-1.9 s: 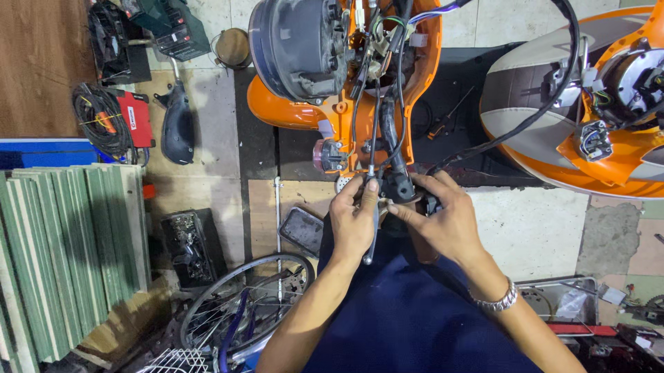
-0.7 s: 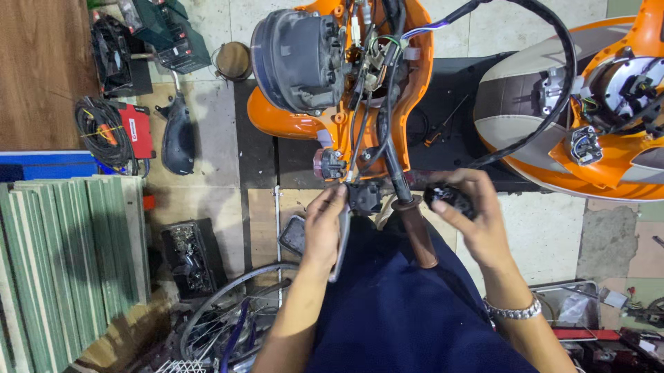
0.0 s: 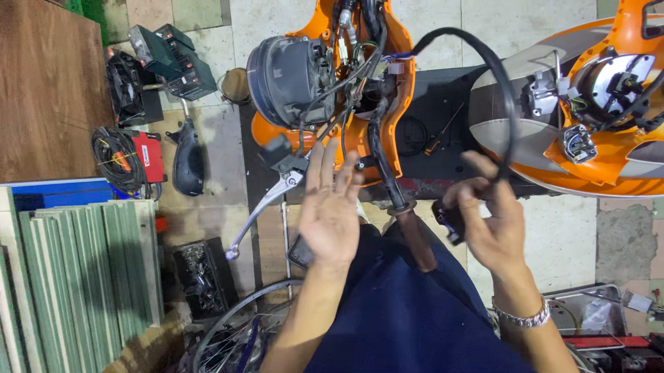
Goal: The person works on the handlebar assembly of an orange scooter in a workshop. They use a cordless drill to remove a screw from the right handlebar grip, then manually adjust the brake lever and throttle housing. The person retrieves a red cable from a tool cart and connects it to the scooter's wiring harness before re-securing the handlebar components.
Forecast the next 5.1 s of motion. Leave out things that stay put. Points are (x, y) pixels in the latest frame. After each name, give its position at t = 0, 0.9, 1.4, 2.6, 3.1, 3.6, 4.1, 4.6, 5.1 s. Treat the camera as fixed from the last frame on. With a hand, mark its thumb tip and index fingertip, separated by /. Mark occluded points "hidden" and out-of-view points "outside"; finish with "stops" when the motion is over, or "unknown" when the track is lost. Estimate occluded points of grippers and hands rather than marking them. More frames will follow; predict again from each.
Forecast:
silver brake lever with black mount: (278, 186) (278, 186) (278, 186) (332, 209) (380, 213) (381, 213) (382, 209) (381, 212) (381, 214)
black switch housing with cable: (450, 220) (410, 187) (412, 186) (416, 189) (427, 185) (415, 189) (411, 189) (411, 185) (411, 182)
left hand: (314, 184)/(323, 146) (382, 162)/(374, 136) (385, 167)/(377, 132) (373, 206)/(364, 202) (361, 195)/(367, 197) (363, 195)/(367, 196) (388, 220)/(383, 210) (383, 204)/(380, 195) (385, 206)/(384, 204)
right hand: (454, 191)/(462, 162) (395, 186)/(384, 166) (397, 177)/(383, 166) (402, 183)/(401, 170) (410, 179)/(410, 187) (404, 182)/(406, 188) (412, 179)/(397, 179) (396, 163)/(401, 143) (380, 107)/(392, 84)

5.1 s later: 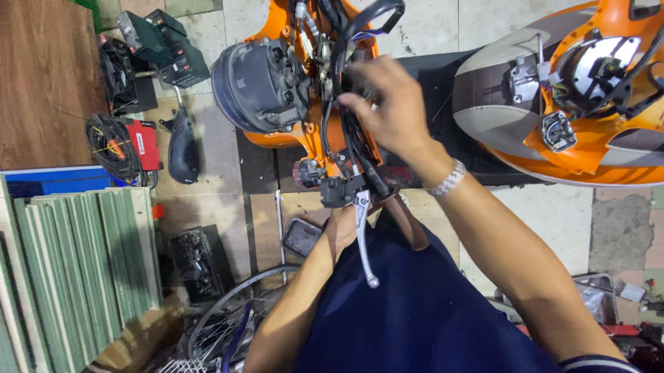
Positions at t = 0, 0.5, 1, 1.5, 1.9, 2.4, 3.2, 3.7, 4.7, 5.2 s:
silver brake lever with black mount: (358, 206) (352, 206) (356, 206) (338, 201) (359, 206) (351, 197) (363, 198) (330, 215) (344, 215) (344, 215)
black switch housing with cable: (392, 172) (392, 168) (408, 163) (412, 177) (415, 175) (407, 188) (387, 186) (393, 179) (389, 193) (383, 204)
left hand: (369, 197)/(369, 194) (376, 165)/(386, 158) (369, 222)/(360, 202) (356, 210)/(365, 204) (360, 213)/(361, 201) (359, 204)/(357, 195) (340, 205)/(335, 182) (297, 201)/(306, 194) (339, 96)/(334, 100) (358, 124)/(355, 100)
right hand: (350, 97)/(361, 72) (408, 173)/(405, 158) (412, 190)/(416, 144) (420, 144)/(415, 187) (420, 150)/(407, 171) (399, 204)/(414, 163) (383, 198)/(383, 176) (391, 191)/(389, 169) (380, 211)/(384, 175) (369, 220)/(375, 179)

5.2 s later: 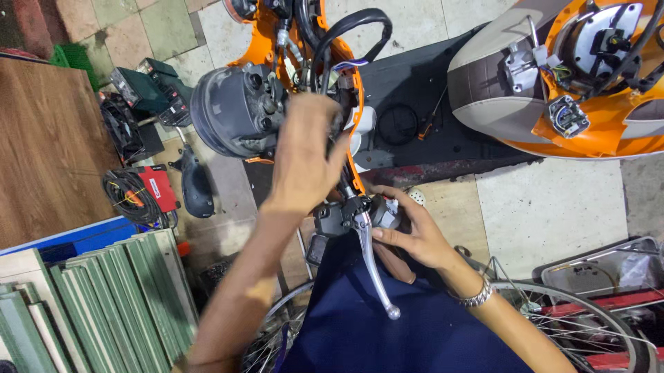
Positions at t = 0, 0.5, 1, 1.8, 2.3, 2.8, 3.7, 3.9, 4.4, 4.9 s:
silver brake lever with black mount: (359, 230) (359, 230) (359, 230) (359, 230) (359, 230) (359, 230) (347, 220) (348, 219) (353, 223) (332, 223)
black switch housing with cable: (385, 212) (379, 209) (371, 206) (377, 201) (366, 201) (372, 203) (369, 198) (369, 198) (371, 201) (366, 198)
left hand: (343, 141)/(334, 118) (349, 179)/(340, 164) (345, 190)/(333, 166) (343, 185)/(333, 168) (345, 194)/(333, 173) (351, 193)/(344, 172) (328, 239)/(332, 229) (362, 236)/(356, 223) (318, 236)/(307, 214) (307, 213)/(316, 209)
right hand: (373, 232)/(373, 189) (367, 228)/(374, 188) (369, 207)/(365, 192) (366, 199)/(362, 180) (362, 189)/(367, 186) (353, 222)/(356, 179) (367, 204)/(357, 183) (363, 204)/(355, 182) (364, 214)/(361, 179) (371, 200)/(370, 168)

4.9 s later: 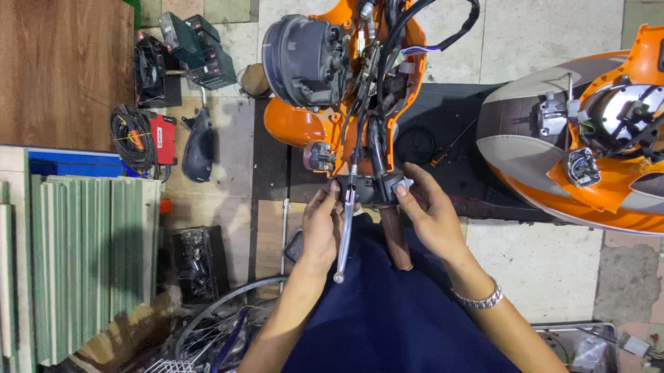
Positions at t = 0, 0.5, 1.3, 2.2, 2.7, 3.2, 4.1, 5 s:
silver brake lever with black mount: (351, 202) (357, 203) (326, 195) (354, 199) (360, 197) (357, 196) (369, 200) (366, 209)
left hand: (333, 184)/(341, 185) (339, 189)/(349, 187) (312, 190)/(341, 183) (360, 184)/(369, 194) (386, 197)/(378, 200) (386, 198)/(381, 196) (394, 207)/(391, 193) (383, 215)/(390, 197)
right hand: (399, 189)/(404, 164) (401, 189)/(401, 170) (401, 189)/(400, 172) (404, 184)/(404, 167) (402, 191)/(403, 168) (406, 194)/(404, 174) (406, 198)/(417, 181) (421, 200)/(427, 189)

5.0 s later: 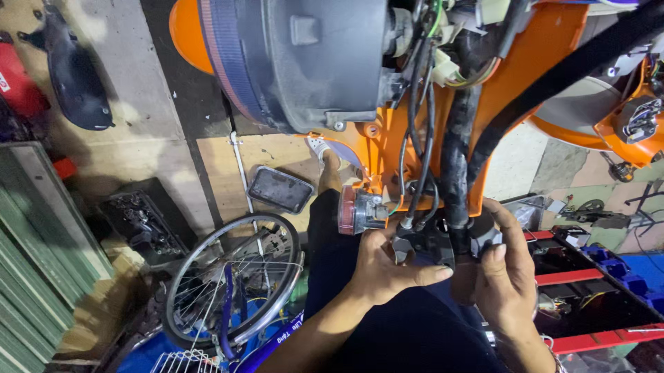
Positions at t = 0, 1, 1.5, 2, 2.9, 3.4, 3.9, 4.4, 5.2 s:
silver brake lever with black mount: (409, 250) (428, 238) (439, 244) (428, 250) (430, 272) outside stops
black switch housing with cable: (480, 240) (490, 231) (489, 238) (493, 239) (517, 283) stops
orange scooter handlebar assembly with headlight: (415, 78) (415, 78) (415, 78) (415, 78) (429, 70) (418, 58) (462, 75) (473, 47) (461, 147)
left hand: (445, 274)/(440, 228) (460, 281)/(456, 224) (476, 277)/(460, 228) (457, 280)/(447, 219) (439, 242)/(432, 208) (492, 297)/(443, 273) (512, 265)/(483, 262) (490, 255)/(467, 250) (468, 287)/(475, 263)
right hand: (493, 242)/(486, 204) (480, 263)/(489, 217) (483, 261)/(482, 215) (488, 255)/(492, 210) (422, 260)/(446, 270) (445, 261)/(426, 263) (430, 277)/(454, 283) (439, 291)/(440, 288) (473, 301)/(450, 280)

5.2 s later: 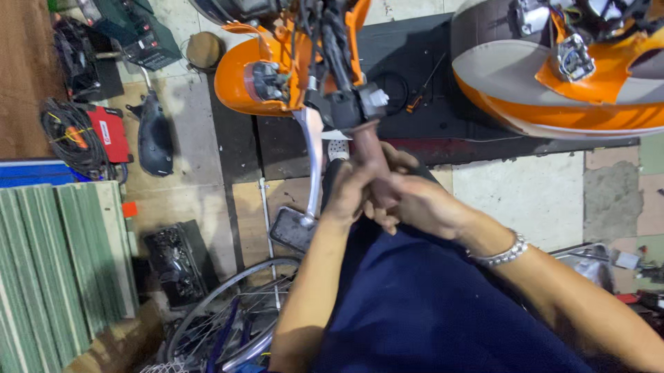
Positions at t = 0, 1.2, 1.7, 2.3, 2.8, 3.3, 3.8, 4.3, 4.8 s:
silver brake lever with black mount: (313, 128) (313, 128) (313, 128) (273, 133) (229, 76) (237, 78) (189, 96) (224, 144) hidden
black switch housing with cable: (370, 102) (370, 102) (370, 102) (363, 118) (355, 102) (337, 105) (354, 117) (272, 124) hidden
orange scooter handlebar assembly with headlight: (306, 21) outside outside outside outside outside outside outside hidden
left hand: (376, 166)/(388, 159) (335, 174)/(360, 170) (340, 156)/(354, 147) (292, 132)/(273, 117) (281, 89)/(226, 57) (299, 98)/(254, 55) (240, 99)/(208, 74) (327, 236)/(330, 223) unknown
right hand: (391, 191)/(382, 190) (388, 216)/(388, 196) (357, 206)/(345, 205) (339, 137)/(351, 96) (332, 130)/(367, 100) (320, 138)/(365, 120) (369, 138)/(371, 128) (390, 170)/(394, 167) (589, 250)/(581, 240)

